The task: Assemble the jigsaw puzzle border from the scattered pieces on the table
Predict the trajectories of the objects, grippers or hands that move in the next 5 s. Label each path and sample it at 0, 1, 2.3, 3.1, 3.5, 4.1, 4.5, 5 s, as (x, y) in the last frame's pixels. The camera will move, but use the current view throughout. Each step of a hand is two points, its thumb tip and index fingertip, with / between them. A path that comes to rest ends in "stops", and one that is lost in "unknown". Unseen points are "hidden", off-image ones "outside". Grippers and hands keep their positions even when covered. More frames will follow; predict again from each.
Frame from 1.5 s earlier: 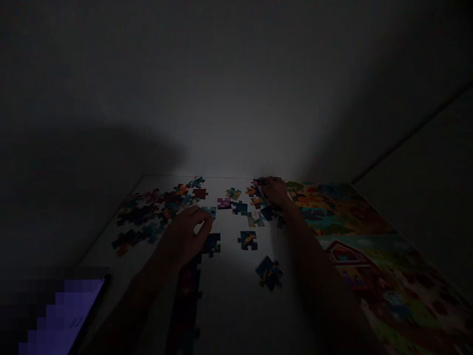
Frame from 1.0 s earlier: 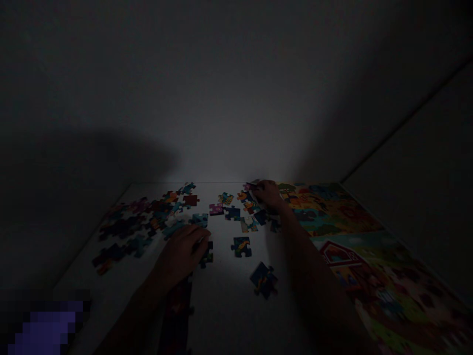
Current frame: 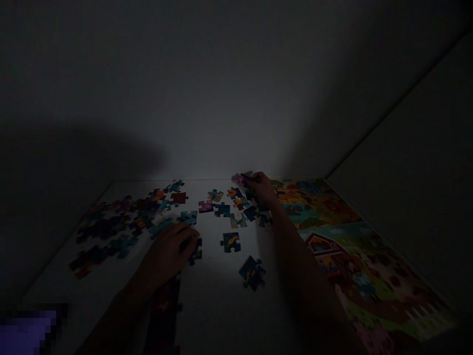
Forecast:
pink and purple puzzle piece: (241, 182) (244, 187) (214, 242) (248, 232) (254, 241) (256, 243) (257, 242) (258, 240)

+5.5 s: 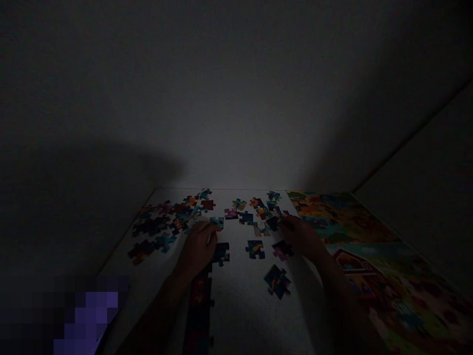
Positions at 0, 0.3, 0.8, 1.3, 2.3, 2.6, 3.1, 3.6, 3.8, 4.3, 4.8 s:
orange and dark blue puzzle piece: (256, 202) (256, 202) (256, 202) (256, 202) (256, 202) (256, 202) (256, 202) (254, 204) (253, 203) (250, 205) (232, 232)
right hand: (282, 225)/(278, 227) (277, 225)/(273, 227) (285, 217)/(282, 216) (285, 215)/(283, 212) (280, 209)/(275, 206) (259, 203)/(260, 202) (254, 204)/(257, 202) (251, 204)/(255, 199) (251, 204)/(255, 198) (251, 203)/(255, 199) (235, 229)/(239, 222)

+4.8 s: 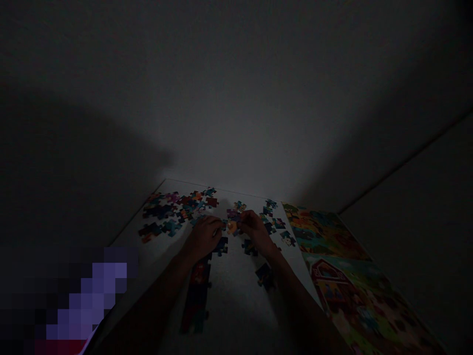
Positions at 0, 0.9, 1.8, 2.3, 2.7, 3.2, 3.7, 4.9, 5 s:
orange and dark blue puzzle piece: (234, 227) (237, 244) (234, 248) (230, 245) (230, 246) (230, 247) (229, 247) (236, 246) (236, 246)
blue puzzle piece with a yellow streak: (250, 248) hidden hidden hidden hidden hidden hidden (259, 245) (259, 245)
left hand: (218, 230)/(226, 228) (219, 231)/(227, 229) (221, 239)/(228, 238) (221, 240)/(228, 238) (222, 239)/(228, 238) (222, 239)/(227, 238) (222, 239)/(227, 238) (233, 246)/(233, 239) (234, 248)/(234, 239)
right hand: (238, 224)/(242, 220) (240, 241)/(241, 235) (235, 243)/(230, 239) (231, 248)/(227, 241) (231, 249)/(227, 241) (231, 249)/(229, 243) (230, 250)/(228, 243) (261, 234)/(259, 237) (262, 236)/(260, 237)

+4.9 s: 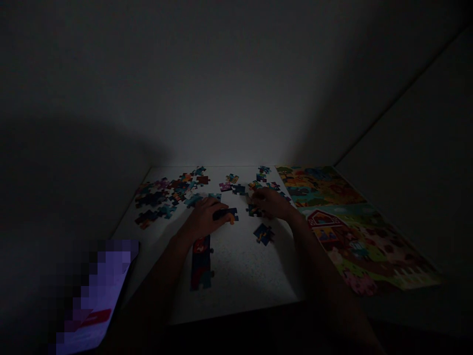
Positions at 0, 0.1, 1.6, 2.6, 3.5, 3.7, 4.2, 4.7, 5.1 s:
blue puzzle piece with a yellow streak: (254, 210) (254, 210) (248, 211) (241, 214) stops
right hand: (253, 200)/(252, 203) (255, 201)/(253, 203) (252, 218)/(248, 207) (246, 216)/(241, 209) stops

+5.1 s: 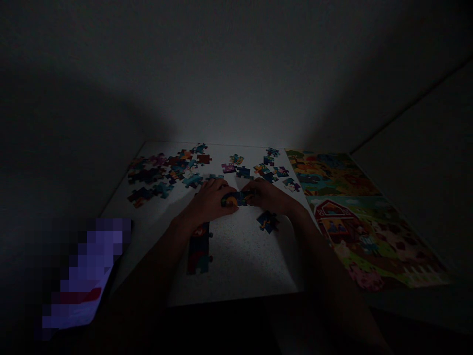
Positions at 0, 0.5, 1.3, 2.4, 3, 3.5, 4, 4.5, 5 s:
blue puzzle piece with a yellow streak: (244, 197) (244, 197) (244, 198) (254, 197) (264, 195) stops
left hand: (235, 207)/(235, 194) (235, 207)/(235, 195) (235, 207)/(235, 194) (233, 207)/(233, 194) (229, 206)/(230, 194) (221, 192)/(230, 192) (226, 193)/(229, 195) stops
right hand: (249, 201)/(242, 195) (248, 199)/(240, 195) (247, 204)/(241, 195) (255, 204)/(249, 192) (273, 194)/(268, 182) unknown

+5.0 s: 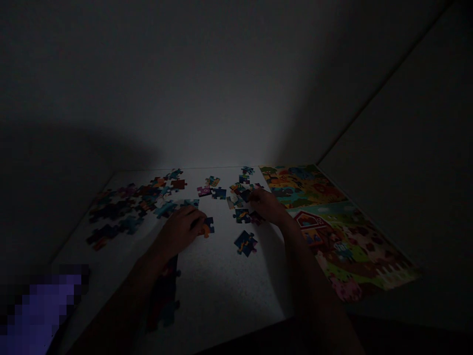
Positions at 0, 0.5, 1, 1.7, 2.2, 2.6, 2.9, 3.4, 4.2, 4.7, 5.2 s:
blue puzzle piece with a yellow streak: (242, 216) (242, 216) (241, 215) (242, 208) (230, 217) (221, 222) (220, 221) (221, 223) (217, 224) stops
left hand: (203, 219)/(206, 221) (204, 219)/(206, 222) (206, 222)/(207, 221) (206, 223)/(208, 220) (210, 234)/(210, 220) stops
right hand: (254, 203)/(245, 202) (252, 209)/(246, 205) (243, 222)/(241, 210) (243, 208)/(248, 201) (231, 213)/(233, 210) (223, 218)/(221, 217) (223, 229)/(218, 218) (224, 231)/(217, 219) (222, 231)/(213, 220) stops

